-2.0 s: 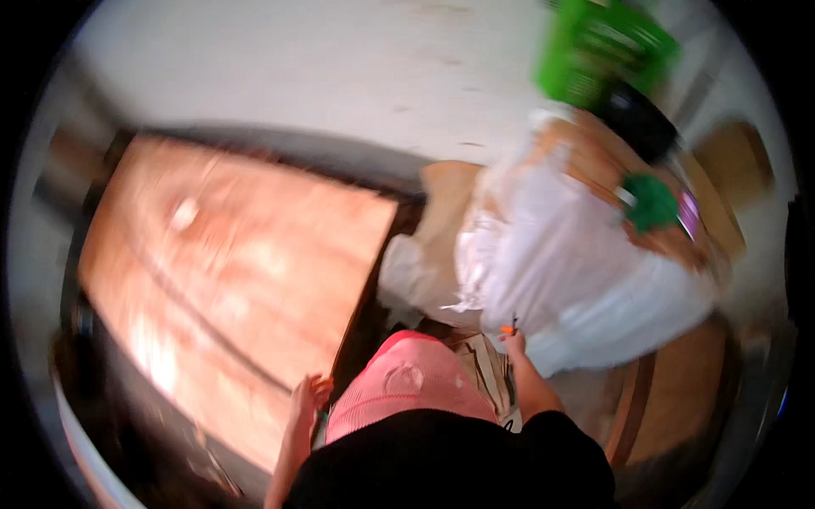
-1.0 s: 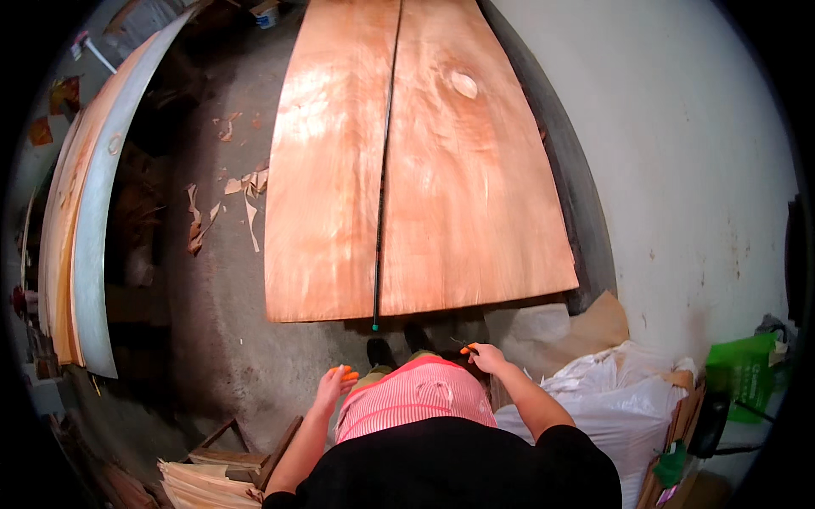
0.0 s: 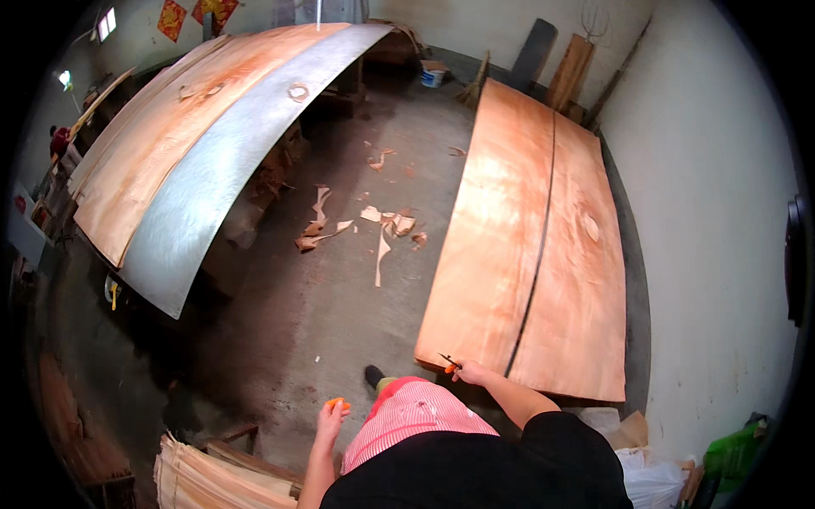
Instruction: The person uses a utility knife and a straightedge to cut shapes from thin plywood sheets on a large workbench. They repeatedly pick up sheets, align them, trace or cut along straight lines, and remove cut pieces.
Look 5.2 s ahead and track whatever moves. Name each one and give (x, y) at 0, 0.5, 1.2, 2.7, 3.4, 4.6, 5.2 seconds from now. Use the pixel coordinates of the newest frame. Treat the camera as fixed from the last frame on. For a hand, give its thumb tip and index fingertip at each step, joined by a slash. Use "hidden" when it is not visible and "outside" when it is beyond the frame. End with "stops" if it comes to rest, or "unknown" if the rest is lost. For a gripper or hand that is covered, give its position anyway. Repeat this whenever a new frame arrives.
black utility knife: (452, 364) (353, 297) (326, 232) (292, 246) (383, 252) (316, 96) (281, 83)
large veneer sheet with a knot hole: (185, 121) (185, 121) (185, 121) (149, 142) (191, 157) (191, 157) (201, 130)
left hand: (339, 402)/(343, 401) (219, 358)/(232, 360) (139, 270)/(127, 275) (129, 294)/(130, 285) (206, 229)/(206, 234) (260, 113)/(270, 119) (226, 139)/(233, 140)
right hand: (455, 371)/(449, 372) (356, 305)/(351, 305) (323, 243)/(324, 245) (289, 250)/(292, 250) (377, 260)/(375, 260) (319, 97)/(317, 92) (284, 82)/(286, 81)

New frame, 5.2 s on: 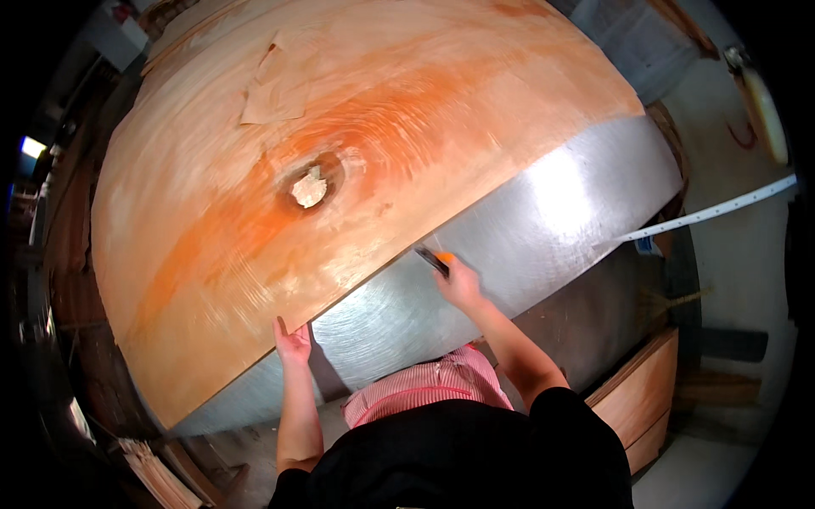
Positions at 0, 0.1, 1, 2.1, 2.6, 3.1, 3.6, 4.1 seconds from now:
black utility knife: (433, 261) (457, 256) (476, 241) (338, 210) (298, 237) (291, 231) (220, 355) (191, 401)
large veneer sheet with a knot hole: (306, 146) (307, 151) (291, 123) (166, 230) stops
left hand: (277, 318)/(292, 312) (273, 321)/(281, 314) (284, 332)/(289, 323) (318, 402)/(323, 398) (289, 422)/(295, 420) (281, 431)/(287, 428) (238, 457)/(244, 454) (236, 474)/(240, 471)
right hand: (436, 269)/(445, 261) (445, 253)/(451, 255) (482, 213)/(482, 219) (326, 209)/(319, 208) (307, 244)/(309, 234) (291, 231)/(279, 221) (224, 357)/(220, 357) (193, 404)/(194, 406)

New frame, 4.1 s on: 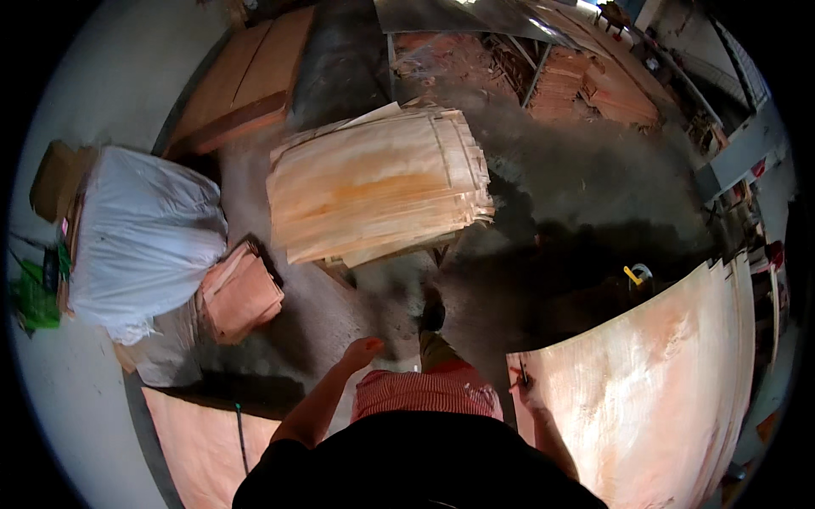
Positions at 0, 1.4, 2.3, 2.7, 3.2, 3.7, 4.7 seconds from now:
black utility knife: (522, 374) (473, 180) (449, 176) (484, 201) (496, 198) (451, 182) (527, 256)
rectangular veneer strip: hidden hidden hidden (406, 219) (405, 214) (378, 206) (405, 210)
bunch of small veneer sheets: (372, 185) (367, 151) (365, 166) (351, 124) (358, 133) (328, 114) (358, 129)
left hand: (380, 344)/(377, 341) (338, 179)/(337, 178) (364, 193)/(365, 181) (323, 158)/(325, 159) (329, 159)/(328, 163) (305, 145)/(309, 150) (334, 142)/(335, 139)
right hand: (518, 375)/(512, 369) (463, 180)/(459, 183) (443, 168)/(441, 177) (477, 198)/(484, 201) (483, 198)/(488, 199) (433, 174)/(442, 181) (515, 243)/(524, 244)

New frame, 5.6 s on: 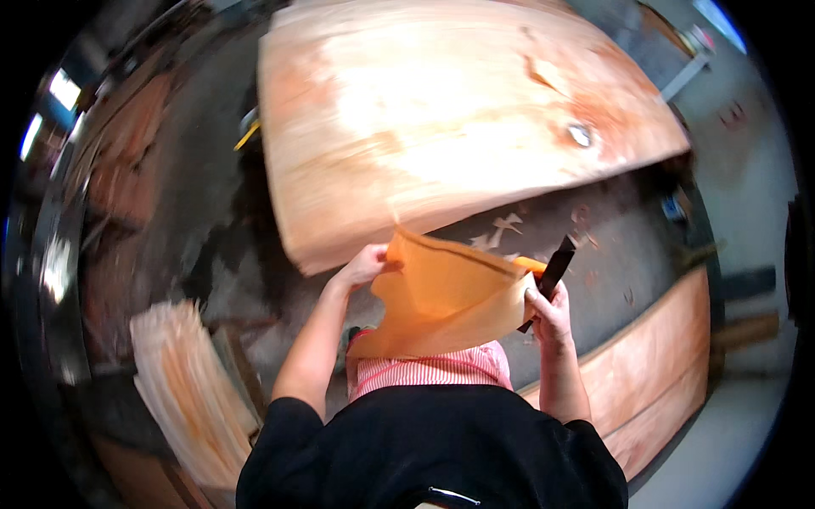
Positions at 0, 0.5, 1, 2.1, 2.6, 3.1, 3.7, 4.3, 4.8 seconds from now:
black utility knife: (551, 277) (589, 217) (619, 136) (602, 103) (571, 100) (566, 113) (537, 124) (567, 113) (544, 100)
rectangular veneer strip: (439, 295) (483, 178) (531, 118) (557, 132) (527, 125) stops
left hand: (399, 255)/(405, 248) (449, 160)/(448, 159) (533, 100)/(527, 99) (541, 110)/(532, 111) (523, 97)/(517, 88) (529, 107)/(518, 97) (521, 107)/(515, 100) (531, 108)/(516, 100) (531, 108)/(516, 98)
right hand: (524, 292)/(522, 265) (570, 217)/(576, 215) (604, 135)/(610, 139) (597, 105)/(597, 108) (567, 103)/(569, 107) (568, 115)/(565, 113) (550, 126)/(544, 127) (574, 108)/(570, 111) (551, 95)/(547, 96)

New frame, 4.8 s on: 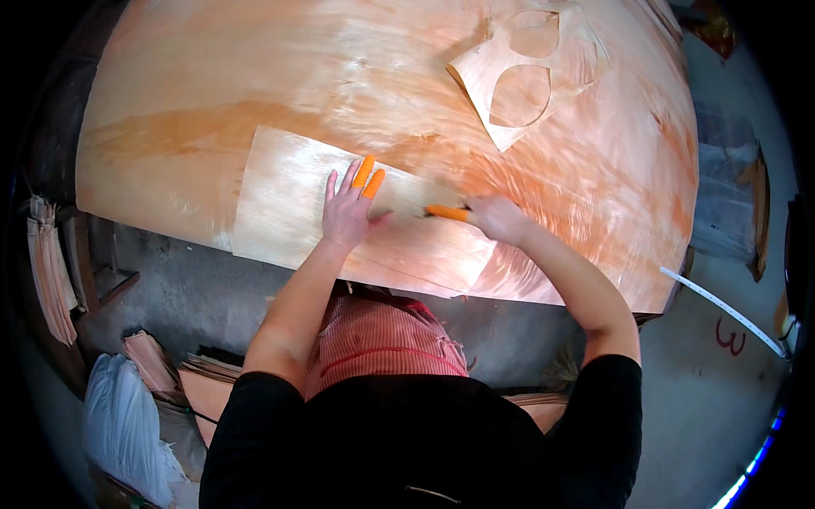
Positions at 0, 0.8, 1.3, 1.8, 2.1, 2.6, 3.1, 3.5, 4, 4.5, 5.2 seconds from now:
black utility knife: (451, 213) (463, 202) (471, 278) (516, 230) (506, 274) (455, 356) (450, 409) (354, 422) (235, 396) (109, 327) (60, 259)
rectangular veneer strip: (363, 214) (363, 214) (363, 214) (369, 222) (370, 232) (348, 239) (319, 280) (231, 312) (126, 299) (82, 301) (53, 306)
left hand: (389, 211)/(382, 173) (406, 217)/(421, 194) (405, 220)/(421, 196) (403, 220)/(419, 196) (403, 216)/(406, 180) (325, 194)/(337, 163) (239, 249)/(240, 242) (148, 339)/(146, 332) (86, 357)/(85, 353) (53, 323)/(54, 319) (31, 323)/(31, 321)
right hand: (473, 220)/(469, 212) (485, 216)/(479, 209) (465, 294)/(472, 280) (495, 238)/(502, 235) (485, 275)/(495, 266) (441, 343)/(458, 338) (428, 392)/(457, 385) (326, 409)/(341, 406) (223, 395)/(226, 388) (111, 336)/(110, 326) (61, 263)/(61, 259)

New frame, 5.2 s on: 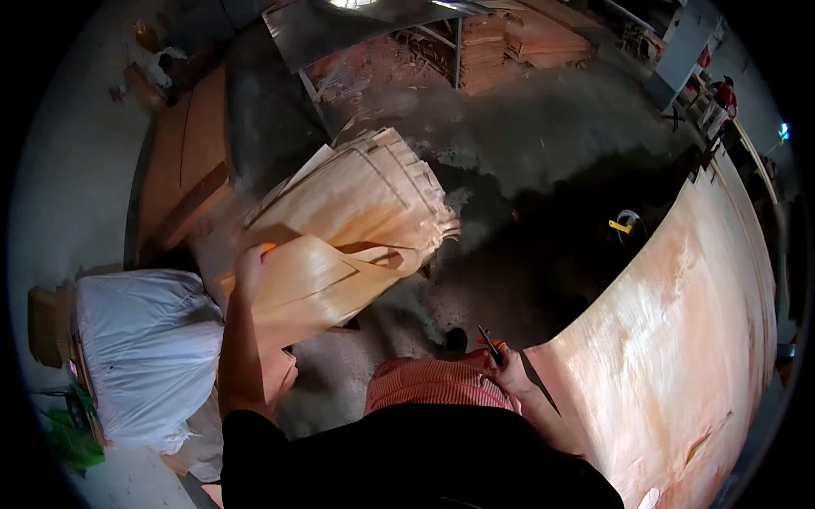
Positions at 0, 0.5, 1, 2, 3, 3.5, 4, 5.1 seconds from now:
black utility knife: (492, 347) (483, 344) (467, 372) (478, 404) (470, 396) (464, 409) (503, 492) outside
rectangular veneer strip: (318, 282) (328, 233) (345, 224) (345, 224) (345, 224) (345, 224) (345, 224) hidden
left hand: (271, 245)/(271, 241) (271, 224)/(264, 218) (347, 253)/(347, 226) (355, 243)/(358, 219) (352, 225)/(360, 209) (388, 261)/(393, 235) (484, 403)/(498, 389) outside
right hand: (492, 354)/(490, 347) (477, 356)/(476, 345) (459, 378)/(464, 365) (468, 410)/(475, 402) (460, 402)/(468, 391) (454, 413)/(464, 403) (499, 493)/(503, 488) outside

